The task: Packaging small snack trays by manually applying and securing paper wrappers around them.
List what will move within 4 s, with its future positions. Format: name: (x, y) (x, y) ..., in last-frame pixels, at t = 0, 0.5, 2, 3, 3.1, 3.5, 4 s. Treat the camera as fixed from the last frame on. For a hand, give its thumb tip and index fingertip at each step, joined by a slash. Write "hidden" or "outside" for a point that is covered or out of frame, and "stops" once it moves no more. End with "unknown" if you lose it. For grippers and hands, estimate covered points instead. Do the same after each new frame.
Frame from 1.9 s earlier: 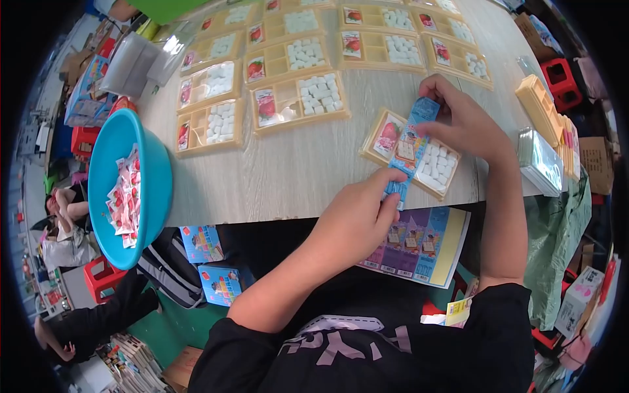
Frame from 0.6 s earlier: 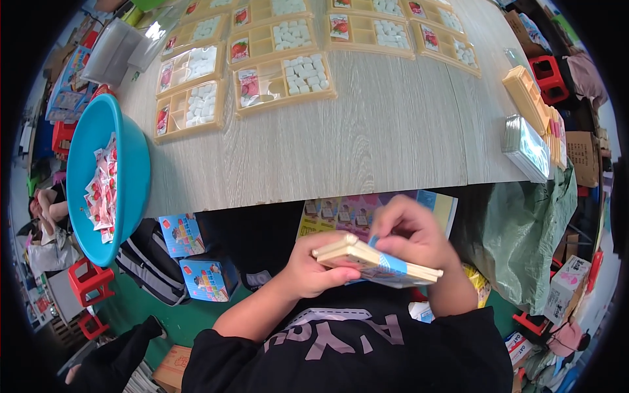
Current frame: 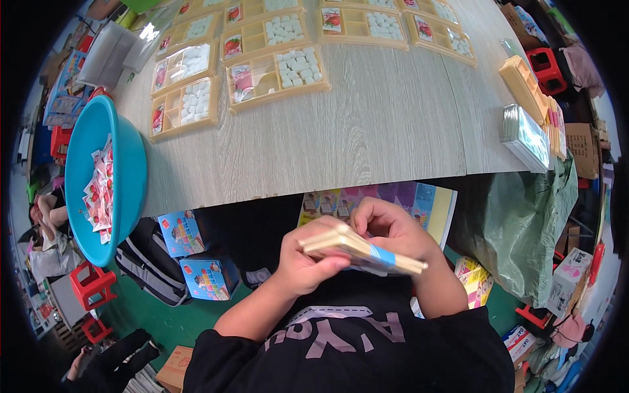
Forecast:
yellow snack tray with white candies: (364, 252) (339, 216) (362, 253) (470, 181) (539, 159) (548, 163) (532, 168)
blue paper wrapper strip: (379, 257) (327, 217) (351, 252) (472, 182) (542, 163) (550, 165) (533, 168)
stack of clear plastic lids: (525, 137) (525, 137) (525, 137) (525, 137) (525, 137) (525, 137) (506, 113)
left hand: (347, 266)/(344, 241) (300, 226)/(297, 195) (338, 242)/(326, 220) (341, 233)/(339, 186) (342, 235)/(342, 193) (346, 238)/(352, 205) (358, 240)/(363, 223)
right hand: (363, 248)/(362, 232) (320, 261)/(313, 221) (377, 228)/(387, 221) (471, 222)/(499, 188) (530, 192)/(557, 175) (550, 179)/(545, 169) (531, 185)/(533, 159)

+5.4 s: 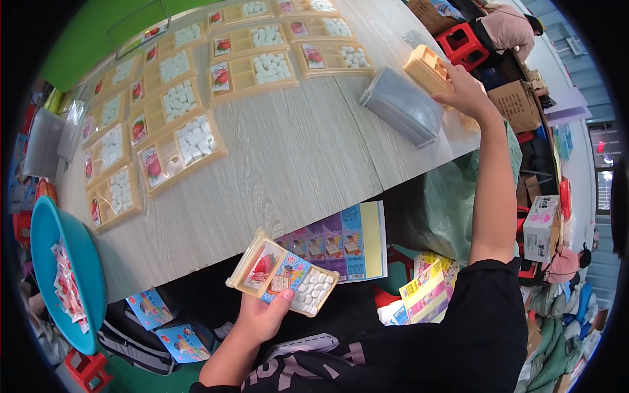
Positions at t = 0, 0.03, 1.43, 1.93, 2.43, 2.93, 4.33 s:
yellow snack tray with white candies: (286, 276) (286, 276) (307, 267) (313, 265) (321, 270) (299, 263) (449, 100)
blue paper wrapper strip: (286, 277) (286, 277) (311, 269) (317, 267) (325, 273) (299, 265) (446, 99)
stack of empty yellow trays: (430, 72) (430, 72) (380, 2) (373, 5) (373, 5) (373, 5) hidden
stack of clear plastic lids: (402, 106) (402, 106) (402, 106) (405, 98) (395, 53) (392, 41) (392, 41)
left hand: (288, 292)/(283, 259) (287, 291)/(282, 259) (314, 280)/(309, 254) (318, 281)/(316, 253) (324, 285)/(319, 258) (305, 278)/(301, 253) (265, 297)/(266, 278)
right hand: (437, 94)/(441, 62) (437, 93)/(440, 62) (394, 7)/outside (417, 131)/(417, 80) (389, 57)/(402, 43) (363, 132)/(368, 93) (449, 113)/(460, 109)

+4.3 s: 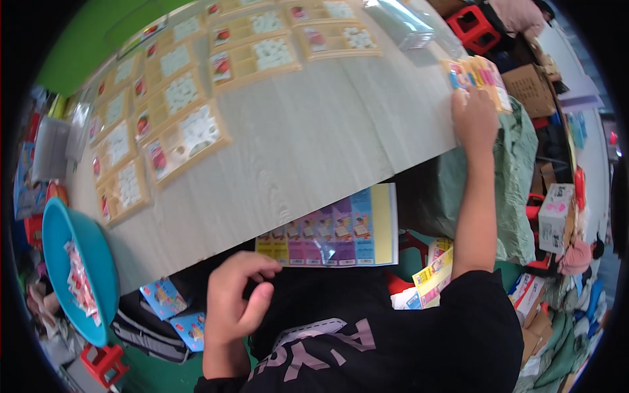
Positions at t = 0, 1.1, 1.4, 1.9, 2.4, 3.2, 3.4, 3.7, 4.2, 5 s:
purple paper wrapper strip: hidden (341, 232) (347, 234) (351, 245) (326, 250) (316, 246) (317, 246) (317, 245) (315, 245) (381, 284)
sheet of colorful wrapper labels: (327, 231) (322, 235) (325, 236) (323, 251) (301, 265) (293, 260) (295, 260) (296, 259) (293, 259) (291, 256)
left hand: (271, 285)/(272, 265) (328, 260)/(332, 249) (324, 209)/(319, 188) (324, 244)/(318, 242) (291, 243)/(279, 247) (287, 218)/(281, 199) (287, 220)/(282, 200) (291, 215)/(284, 195) (286, 211)/(279, 192) (302, 249)/(300, 229)
right hand: (459, 94)/(471, 90) (366, 205)/(367, 184) (372, 209)/(372, 189) (366, 225)/(362, 207) (331, 230)/(324, 218) (309, 218)/(302, 209) (309, 216)/(304, 207) (314, 216)/(308, 206) (334, 227)/(330, 220) (429, 241)/(449, 210)

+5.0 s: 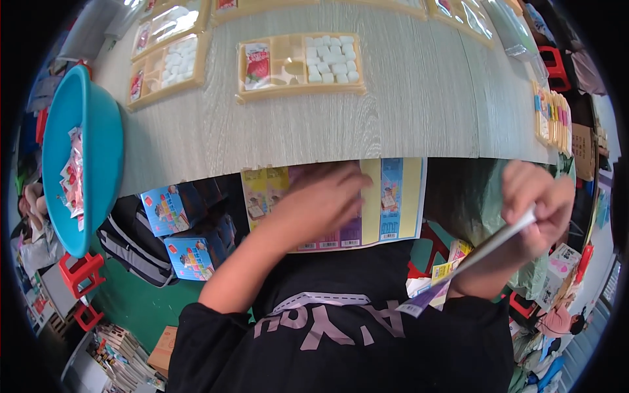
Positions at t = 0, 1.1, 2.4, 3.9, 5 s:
yellow snack tray with white candies: (300, 65) (300, 65) (301, 89) (345, 247) (277, 185)
purple paper wrapper strip: (470, 260) (286, 60) (292, 89) (341, 251) (266, 203)
sheet of colorful wrapper labels: (336, 202) (338, 186) stops
left hand: (354, 198)/(359, 176) (287, 133)/(299, 125) (297, 179)/(305, 172) (325, 265)/(301, 240) (246, 206)/(180, 173)
right hand: (520, 232)/(541, 210) (284, 9)/outside (284, 67)/(271, 20) (329, 233)/(315, 212) (307, 266)/(307, 239)

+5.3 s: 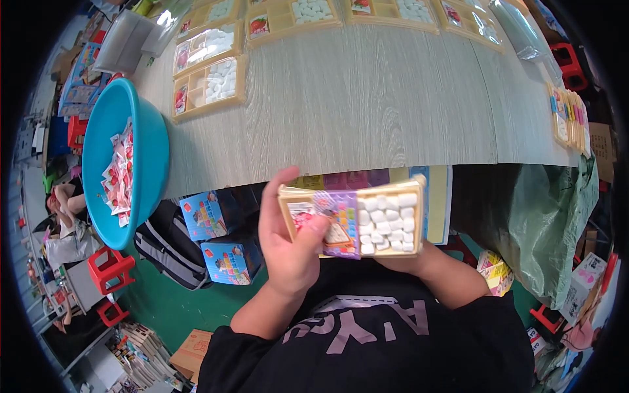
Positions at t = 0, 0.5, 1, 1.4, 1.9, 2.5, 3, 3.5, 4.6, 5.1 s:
yellow snack tray with white candies: (354, 219) (361, 231) (371, 236) (379, 253) (378, 224) (564, 124) (560, 115) (563, 117) (558, 113) (558, 113)
purple paper wrapper strip: (336, 224) (346, 233) (351, 236) (363, 249) (368, 222) (562, 115) (559, 110) (563, 111) (556, 104) (556, 104)
yellow snack tray with white candies: (208, 86) (208, 86) (208, 86) (208, 86) (208, 86) (208, 86) (208, 86) (212, 82) (317, 111) (317, 111)
sheet of colorful wrapper labels: (369, 192) (369, 192) (369, 192) (369, 192) (369, 192) (369, 192) (369, 192) (369, 192) (362, 214) (362, 215)
left hand: (317, 217)/(280, 169) (332, 226)/(305, 173) (336, 226)/(315, 174) (357, 242)/(339, 185) (365, 214)/(338, 162) (300, 189)/(298, 153) (218, 167)/(220, 152) (235, 131)/(214, 104) (326, 210)/(329, 194) (335, 172)/(332, 156)
right hand: (344, 243)/(338, 213) (352, 246)/(355, 226) (361, 244)/(362, 227) (377, 217)/(388, 205) (431, 267)/(445, 229) (560, 142)/(575, 141) (558, 127)/(568, 132) (567, 128)/(577, 125) (362, 185)/(361, 172) (353, 183)/(348, 167)

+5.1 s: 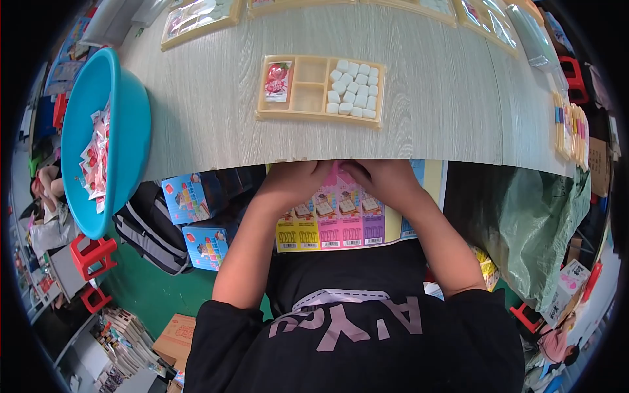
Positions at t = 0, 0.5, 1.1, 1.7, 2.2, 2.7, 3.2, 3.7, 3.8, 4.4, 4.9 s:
yellow snack tray with white candies: (320, 89) (320, 89) (320, 89) (320, 89) (320, 89) (320, 89) (320, 89) (320, 94) (322, 101) (335, 150) (341, 182)
pink paper wrapper strip: (349, 204) (348, 205) (392, 252) (409, 227) (306, 94) (316, 91) (314, 91) (312, 97) (314, 103) (327, 150) (333, 186)
left hand: (330, 158)/(328, 140) (327, 157)/(327, 141) (329, 160)/(325, 139) (288, 240)/(319, 196) (297, 164)/(268, 118) (308, 155)/(313, 139) (310, 153)/(315, 138) (312, 161)/(317, 141) (306, 166)/(313, 154) (267, 176)/(297, 187) (323, 184)/(317, 165)
right hand: (349, 171)/(345, 153) (349, 169)/(345, 159) (438, 263)/(449, 260) (470, 127)/(476, 92) (306, 23)/(304, 15) (320, 25)/(311, 16) (322, 30)/(313, 22) (313, 76)/(301, 25) (317, 79)/(300, 28) (332, 130)/(314, 74) (334, 170)/(317, 119)

